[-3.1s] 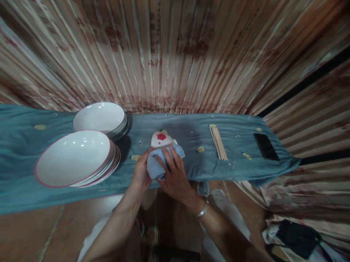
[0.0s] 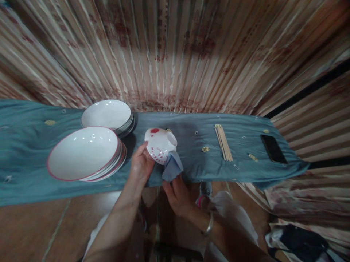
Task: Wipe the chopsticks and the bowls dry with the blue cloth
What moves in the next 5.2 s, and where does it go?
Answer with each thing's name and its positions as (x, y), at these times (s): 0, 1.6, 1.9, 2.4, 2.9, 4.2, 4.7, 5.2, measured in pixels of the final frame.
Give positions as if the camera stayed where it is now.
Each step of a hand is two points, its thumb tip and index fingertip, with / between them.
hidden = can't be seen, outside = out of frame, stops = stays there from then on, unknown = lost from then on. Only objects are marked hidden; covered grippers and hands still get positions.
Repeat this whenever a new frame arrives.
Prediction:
small white bowl with red flower pattern: (160, 146) (170, 143) (171, 141) (172, 136) (170, 158) (167, 150) (163, 147) (158, 145)
blue cloth: hidden (166, 161) (166, 159) (168, 149) (170, 141) (188, 140) (184, 151) (175, 160)
left hand: (147, 142)/(150, 134) (161, 146)/(161, 148) unknown

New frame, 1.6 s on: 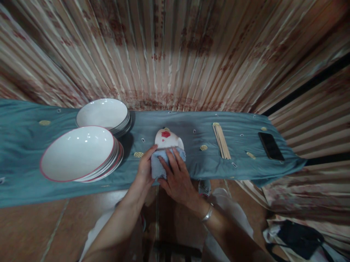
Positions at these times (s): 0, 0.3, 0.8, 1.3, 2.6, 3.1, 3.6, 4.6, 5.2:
small white bowl with red flower pattern: (167, 142) (168, 139) (169, 135) (167, 157) (164, 149) (160, 147) (155, 145) (161, 141) (167, 137)
blue cloth: (164, 160) (163, 158) (165, 148) (167, 140) (185, 139) (182, 150) (173, 159) (160, 160) (163, 153)
right hand: (156, 179)/(159, 159) (158, 175)/(157, 156) (161, 161)/(160, 145) (170, 150)/(167, 135) (183, 143)/(180, 138) (180, 154)/(176, 145) (160, 179)/(169, 157) (151, 181)/(154, 158) (158, 168)/(156, 151)

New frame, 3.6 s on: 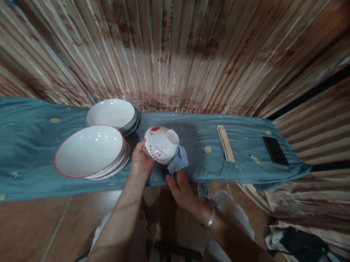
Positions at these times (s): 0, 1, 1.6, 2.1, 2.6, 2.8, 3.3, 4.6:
small white bowl with red flower pattern: (161, 145) (167, 141) (174, 138) (176, 136) (174, 157) (179, 156) (181, 154) (161, 144)
blue cloth: (178, 160) (166, 160) (170, 154) (175, 148) (180, 139) (187, 136) (196, 137) (177, 159)
left hand: (147, 139)/(150, 132) (156, 141)/(160, 142) (160, 144)/(163, 148) (168, 149)/(170, 150) (173, 153)/(174, 160) (172, 155)/(173, 162) (168, 151)/(166, 159) (145, 140)/(148, 136)
right hand: (165, 179)/(174, 158) (157, 180)/(160, 158) (164, 168)/(163, 151) (170, 162)/(169, 144) (182, 151)/(183, 133) (191, 145)/(184, 135) (199, 143)/(192, 138) (170, 175)/(174, 157)

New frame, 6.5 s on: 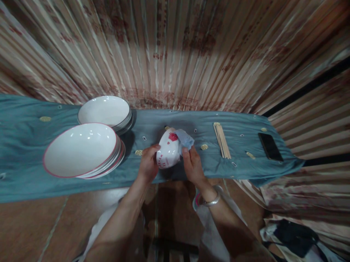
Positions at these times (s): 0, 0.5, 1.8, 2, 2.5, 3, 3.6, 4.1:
small white bowl with red flower pattern: (168, 148) (168, 148) (157, 141) (158, 139) (167, 138) (168, 147) (167, 147) (161, 144)
blue cloth: (184, 140) (187, 145) (166, 162) (165, 160) (165, 154) (179, 145) (186, 148) (178, 157)
left hand: (160, 147)/(157, 154) (157, 145)/(156, 149) (144, 139)/(141, 145) (145, 139)/(144, 143) (156, 145)/(155, 149) (161, 146)/(160, 153) (157, 146)/(154, 152) (149, 141)/(148, 144)
right hand: (185, 150)/(179, 139) (189, 146)/(181, 141) (159, 179)/(162, 160) (156, 181)/(164, 157) (160, 172)/(167, 151) (174, 160)/(184, 139) (187, 147)/(179, 146) (169, 167)/(167, 159)

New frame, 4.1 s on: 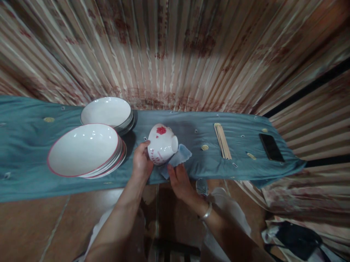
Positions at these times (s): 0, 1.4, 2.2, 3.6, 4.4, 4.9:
small white bowl with red flower pattern: (162, 144) hidden (171, 149) (164, 146) stops
blue cloth: (178, 157) (167, 155) (188, 142) (180, 167) (183, 151) (183, 152)
right hand: (169, 167)/(168, 159) (160, 171)/(170, 149) (188, 145)/(180, 148) (180, 160)/(178, 164) (184, 159)/(177, 155) (184, 160)/(178, 158)

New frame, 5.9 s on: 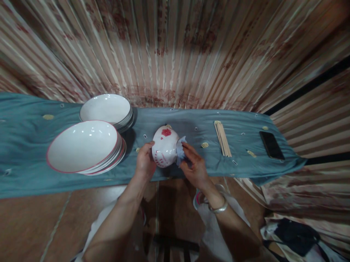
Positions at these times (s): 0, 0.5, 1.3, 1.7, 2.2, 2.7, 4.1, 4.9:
blue cloth: (181, 149) (179, 153) (184, 152) (181, 153) (184, 148) (184, 160) (185, 159) (186, 152)
right hand: (182, 161)/(176, 149) (183, 159)/(176, 151) (187, 157)/(180, 150) (185, 156)/(179, 148) (187, 152)/(180, 144) (186, 158)/(180, 151) (186, 157)/(180, 152) (188, 153)/(183, 146)

